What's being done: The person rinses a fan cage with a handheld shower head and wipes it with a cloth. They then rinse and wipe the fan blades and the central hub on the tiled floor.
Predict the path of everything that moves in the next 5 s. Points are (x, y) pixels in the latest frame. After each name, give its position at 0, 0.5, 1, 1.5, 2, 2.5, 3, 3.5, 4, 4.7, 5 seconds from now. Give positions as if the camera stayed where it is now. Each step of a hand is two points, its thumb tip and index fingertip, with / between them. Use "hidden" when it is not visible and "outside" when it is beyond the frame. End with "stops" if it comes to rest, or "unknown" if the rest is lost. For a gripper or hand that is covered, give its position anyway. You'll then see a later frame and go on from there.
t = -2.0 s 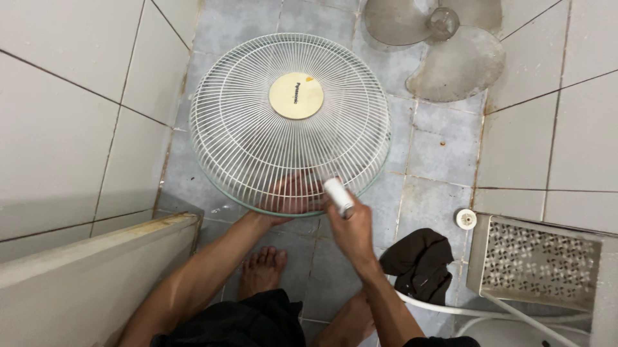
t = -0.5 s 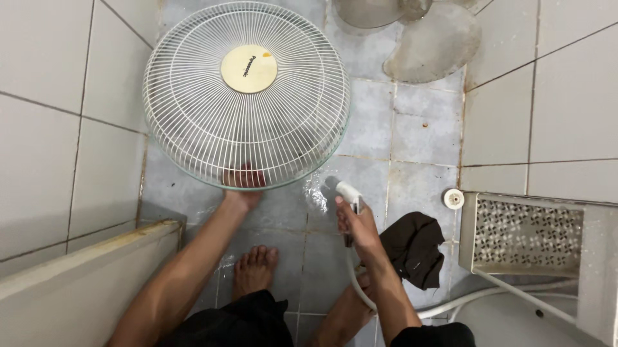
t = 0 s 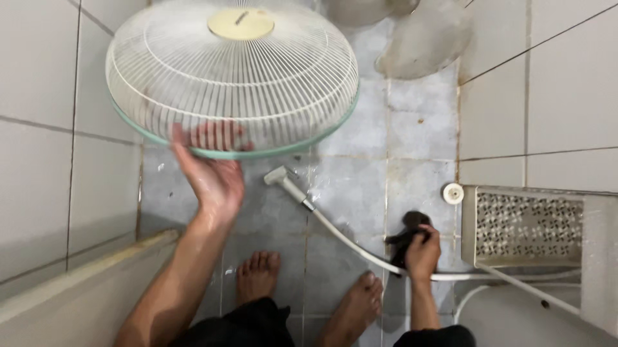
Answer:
white wire fan cage with teal rim: (233, 75) (289, 93) (287, 91) (298, 109) (303, 82) (316, 104) (317, 84) (322, 124) (335, 122) (344, 94) (349, 86)
dark brown cloth: (410, 238) (344, 157) (347, 145) (414, 97) (395, 139) outside (269, 136) (469, 45) (478, 33) (495, 55) (547, 6)
left hand: (166, 130)/(207, 111) (252, 139)/(278, 146) (244, 138)/(262, 140) (223, 128)/(246, 148) (182, 73)/(206, 92) (303, 166)/(278, 169) (291, 165)/(272, 161) (293, 165)/(266, 168) (272, 157)/(249, 154) (225, 100)/(206, 117) (220, 115)/(206, 129)
right hand: (416, 230)/(420, 224) (336, 168)/(334, 160) (338, 171)/(343, 162) (422, 94)/(401, 96) (408, 126)/(398, 126) outside (274, 177)/(293, 118) (472, 60)/(453, 48) (486, 40)/(503, 14) (496, 58)/(470, 44) (515, 38)/(525, 16)

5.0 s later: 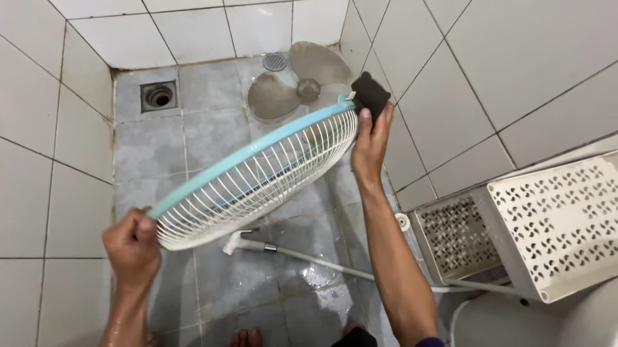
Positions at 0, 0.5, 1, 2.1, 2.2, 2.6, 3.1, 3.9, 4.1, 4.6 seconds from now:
white wire fan cage with teal rim: (256, 175) (236, 188) (241, 176) (194, 134) (187, 136) (172, 148) (182, 174) (207, 181) (198, 166) (206, 114)
white handheld shower head with hose: (247, 245) (247, 245) (247, 245) (247, 245) (247, 245) (242, 247) (237, 249) (275, 189) (305, 141) (346, 81)
dark brown cloth: (370, 95) (311, 100) (333, 92) (297, 177) (289, 191) (239, 266) (235, 323) stops
left hand: (153, 224)/(150, 237) (164, 218)/(153, 233) (141, 215)/(135, 236) (85, 208)/(124, 200) (90, 211)/(127, 199) (95, 208)/(126, 220) (92, 219)/(120, 224) (126, 222)/(154, 240) (119, 211)/(151, 226) (180, 56)/(160, 91)
right hand: (365, 115)/(368, 100) (325, 134)/(311, 116) (339, 92)/(335, 93) (294, 173)/(293, 166) (285, 187)/(288, 184) (247, 282)/(249, 260) (251, 258)/(243, 237) (265, 207)/(272, 211) (285, 160)/(298, 168) (307, 98)/(318, 101)

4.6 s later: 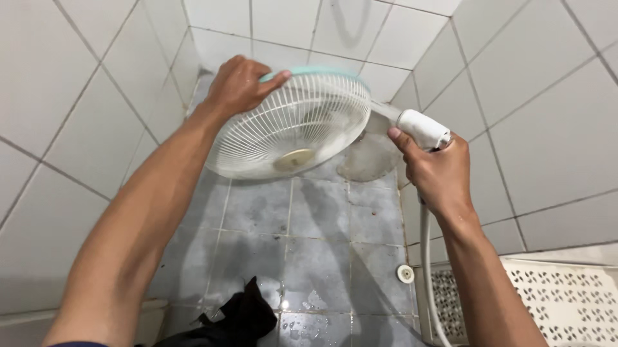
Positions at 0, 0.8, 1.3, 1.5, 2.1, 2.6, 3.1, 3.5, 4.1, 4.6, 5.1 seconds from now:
white wire fan cage with teal rim: (288, 125) (237, 167) (252, 174) (252, 176) (252, 178) (248, 177) (246, 176) (247, 171) (253, 165) (253, 185) (256, 192)
white handheld shower head with hose: (423, 130) (387, 176) (382, 184) (378, 186) (384, 189) (388, 189) (386, 197) (402, 184) (447, 169) (413, 181) (413, 186)
left hand: (288, 77)/(260, 98) (257, 236)/(253, 235) (252, 246)/(250, 243) (252, 246)/(249, 243) (258, 251)/(256, 246) (255, 254)/(258, 247) (252, 255)/(256, 247) (257, 242)/(269, 231) (291, 205)/(286, 206) (285, 250)/(283, 249) (292, 261)/(284, 255)
right hand: (390, 135)/(394, 139) (362, 181)/(370, 182) (356, 194)/(365, 201) (353, 197)/(360, 199) (359, 203)/(369, 204) (364, 201)/(375, 209) (361, 210)/(375, 218) (382, 196)/(384, 198) (417, 174)/(423, 183) (387, 192)/(398, 187) (390, 196)/(400, 196)

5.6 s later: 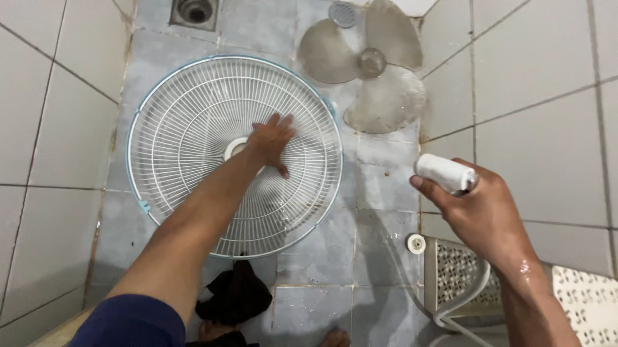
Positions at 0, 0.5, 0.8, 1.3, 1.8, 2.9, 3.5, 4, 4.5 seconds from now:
white handheld shower head with hose: (445, 173) (437, 159) (439, 161) (442, 161) (438, 169) (414, 208) (444, 206) (438, 222) (464, 212)
left hand: (282, 179)/(294, 133) (280, 172)/(293, 131) (279, 171)/(300, 131) (281, 172)/(296, 131) (285, 170)/(299, 140) (292, 174)/(299, 153) (325, 228)/(329, 204) (328, 222)/(332, 198) (327, 225)/(319, 194)
right hand: (416, 183)/(426, 178) (408, 172)/(419, 172) (410, 171)/(421, 172) (413, 174)/(424, 176) (411, 179)/(420, 176) (397, 221)/(402, 215) (420, 217)/(436, 215) (418, 231)/(434, 230) (433, 220)/(448, 217)

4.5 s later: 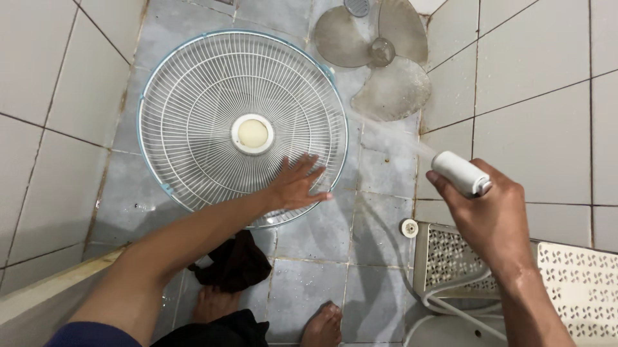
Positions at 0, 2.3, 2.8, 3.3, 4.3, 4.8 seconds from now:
white wire fan cage with teal rim: (243, 129) hidden (231, 52) (290, 35) (230, 79) (317, 108)
white handheld shower head with hose: (462, 174) (381, 242) (451, 206) (401, 305) (357, 286) (251, 246)
right hand: (432, 181)/(446, 180) (363, 247)/(374, 238) (425, 212)/(438, 213) (390, 315)/(397, 299) (337, 303)/(346, 283) (255, 242)/(260, 217)

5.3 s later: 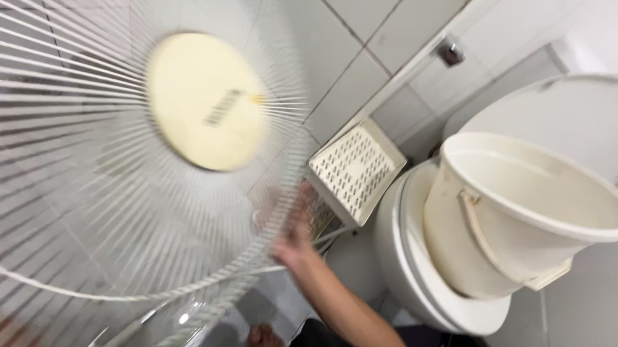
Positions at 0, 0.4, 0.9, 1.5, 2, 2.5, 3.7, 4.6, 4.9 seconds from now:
white wire fan cage with teal rim: (154, 154) (414, 148) (544, 152) (443, 162) (434, 155) (393, 142) hidden hidden hidden
white handheld shower head with hose: (121, 334) (121, 334) (121, 334) (121, 334) (121, 334) (121, 334) (121, 334) (121, 334) (140, 288)
translucent grey three-blade fan propeller: (48, 111) (48, 111) (48, 111) (48, 111) (48, 111) (48, 111) (38, 164) outside outside
left hand: (48, 293)/(57, 291) (177, 288)/(185, 283) (100, 230)/(112, 239) (68, 236)/(85, 240) (82, 238)/(100, 239) (105, 249)/(122, 250) (115, 235)/(95, 226) (7, 302)/outside (64, 282)/(85, 274)
right hand: (299, 198)/(272, 204) (468, 229)/(445, 220) (543, 241)/(520, 221) (559, 203)/(544, 190) (510, 196)/(525, 189) (385, 195)/(391, 184) outside (139, 322)/(114, 303) (138, 297)/(141, 287)

